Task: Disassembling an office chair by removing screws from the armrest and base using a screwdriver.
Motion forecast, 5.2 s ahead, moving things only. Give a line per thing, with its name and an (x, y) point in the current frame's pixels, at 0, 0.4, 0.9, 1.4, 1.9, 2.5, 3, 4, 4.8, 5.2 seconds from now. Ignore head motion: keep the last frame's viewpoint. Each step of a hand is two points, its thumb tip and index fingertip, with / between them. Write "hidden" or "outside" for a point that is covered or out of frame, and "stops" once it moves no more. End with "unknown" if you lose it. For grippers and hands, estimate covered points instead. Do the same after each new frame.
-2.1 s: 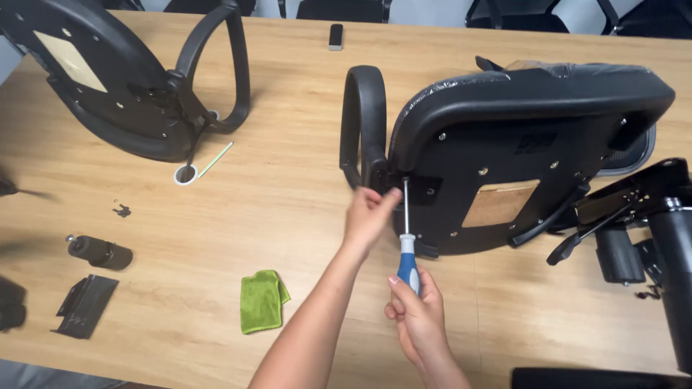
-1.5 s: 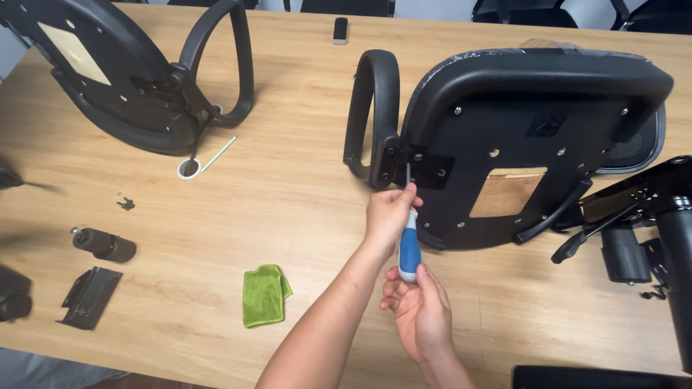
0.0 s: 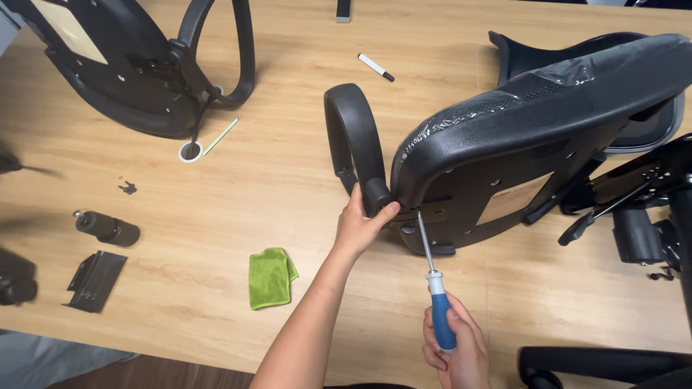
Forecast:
blue and gray screwdriver: (436, 285) (436, 288) (438, 288) (437, 287) (430, 287) (426, 287) (429, 286) (432, 234) (436, 226) (438, 231)
right hand: (451, 313)/(434, 290) (452, 316)/(432, 291) (455, 316)/(433, 292) (456, 307)/(426, 294) (440, 303)/(431, 290) (438, 292)/(412, 292) (425, 291)/(413, 280) (412, 214)/(412, 219) (418, 213)/(421, 219) (422, 214)/(412, 220)

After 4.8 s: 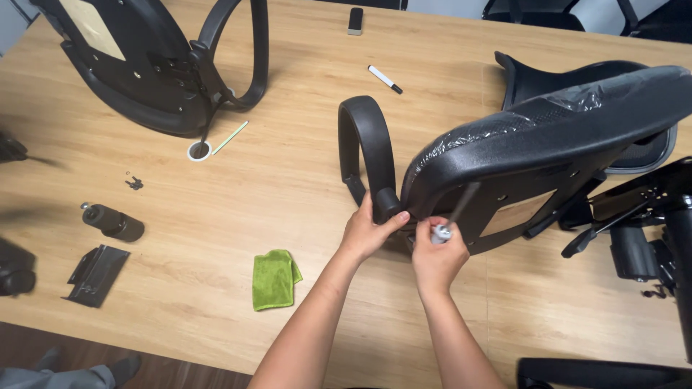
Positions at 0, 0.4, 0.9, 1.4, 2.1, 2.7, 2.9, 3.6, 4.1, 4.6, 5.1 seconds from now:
blue and gray screwdriver: (442, 231) (443, 236) (442, 234) (436, 232) (435, 235) (440, 241) (440, 242) (434, 300) (437, 304) (438, 303) (442, 302)
right hand: (425, 218)/(427, 224) (428, 219)/(418, 225) (423, 219)/(421, 226) (420, 221)/(428, 219) (420, 221)/(424, 228) (425, 223)/(411, 230) (425, 223)/(414, 228) (429, 310)/(429, 291) (450, 310)/(433, 296) (452, 309)/(430, 292) (458, 308)/(433, 292)

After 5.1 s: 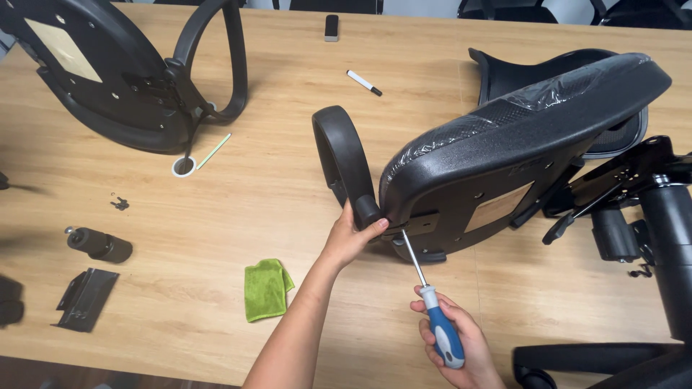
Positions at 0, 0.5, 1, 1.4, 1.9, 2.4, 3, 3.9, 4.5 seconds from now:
blue and gray screwdriver: (429, 298) (431, 297) (431, 297) (422, 297) (424, 300) (427, 305) (415, 296) (416, 290) (421, 291)
black office chair seat with mesh backrest: (509, 157) (509, 157) (509, 157) (509, 157) (509, 157) (509, 157) (509, 157) (499, 168) (496, 170)
right hand: (445, 303)/(420, 289) (447, 301)/(422, 289) (448, 302)/(420, 289) (435, 302)/(410, 299) (438, 303)/(412, 306) (443, 309)/(417, 312) (419, 299)/(410, 298) (427, 292)/(414, 285) (433, 289)/(412, 289)

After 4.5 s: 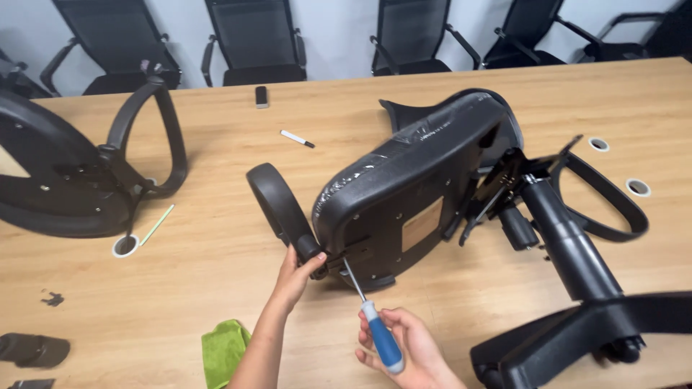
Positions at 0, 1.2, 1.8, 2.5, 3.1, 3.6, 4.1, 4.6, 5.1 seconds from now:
blue and gray screwdriver: (370, 313) (381, 303) (377, 302) (381, 297) (375, 304) (374, 305) (371, 311) (364, 319) (374, 316)
black office chair seat with mesh backrest: (407, 190) (410, 183) (411, 179) (409, 172) (412, 172) (412, 172) (413, 173) (412, 179) (403, 178)
black loop armrest: (281, 211) (282, 200) (284, 197) (278, 195) (278, 195) (275, 191) (275, 196) (274, 199) (270, 200)
left hand: (323, 256)/(310, 236) (325, 246)/(308, 226) (326, 242)/(307, 230) (338, 232)/(344, 242) (308, 264)/(318, 262) (307, 228)/(300, 222) (307, 224)/(309, 234) stops
right hand: (380, 308)/(362, 314) (389, 316)/(390, 298) (394, 309)/(375, 312) (394, 310)/(386, 300) (385, 312)/(379, 305) (391, 314)/(379, 307) (385, 319)/(362, 324) (374, 327)/(353, 327) (391, 324)/(370, 323)

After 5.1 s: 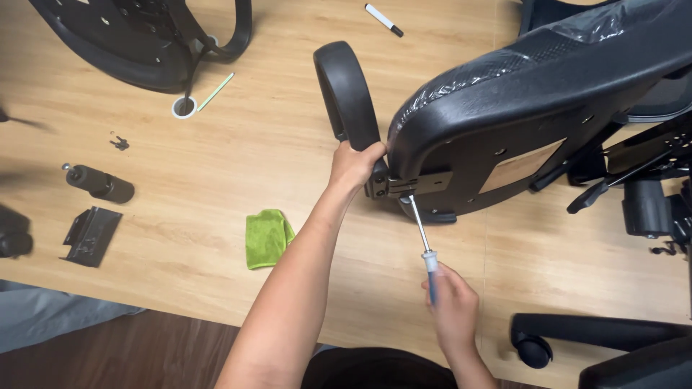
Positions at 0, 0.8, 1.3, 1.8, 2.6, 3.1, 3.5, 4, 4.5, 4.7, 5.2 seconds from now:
blue and gray screwdriver: (430, 260) (423, 263) (444, 262) (439, 257) (432, 251) (432, 260) (446, 254) (448, 254) (453, 252) (440, 260) (451, 254)
black office chair seat with mesh backrest: (527, 111) (525, 111) (542, 106) (536, 111) (535, 96) (522, 96) (511, 94) stops
black loop armrest: (346, 102) (339, 114) (345, 117) (346, 120) (341, 111) (346, 110) (339, 109) stops
left hand: (386, 145)/(381, 150) (376, 157)/(374, 158) (384, 157)/(380, 157) (385, 159)/(381, 161) (382, 151)/(378, 152) (390, 145)/(383, 147) (383, 146)/(379, 148) (384, 149)/(380, 150) (385, 152)/(393, 148) stops
right hand: (448, 275)/(424, 266) (440, 265)/(417, 266) (465, 278)/(448, 267) unknown

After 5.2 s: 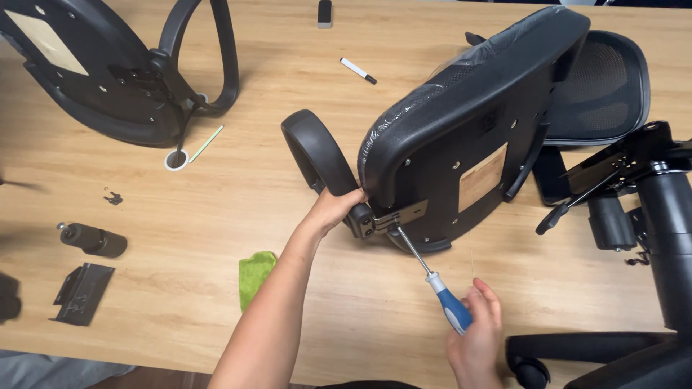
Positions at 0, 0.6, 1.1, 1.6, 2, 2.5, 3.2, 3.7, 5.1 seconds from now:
black office chair seat with mesh backrest: (469, 132) (466, 133) (459, 133) (460, 133) (463, 133) (460, 134) (460, 135) (458, 134) (452, 138)
right hand: (467, 292)/(470, 281) (464, 288)/(451, 283) (430, 289)/(440, 280) (446, 295)/(414, 287) (441, 293)/(421, 293) (451, 308)/(444, 305) (427, 303)/(433, 293) (480, 287)/(457, 273) (428, 310)/(434, 286)

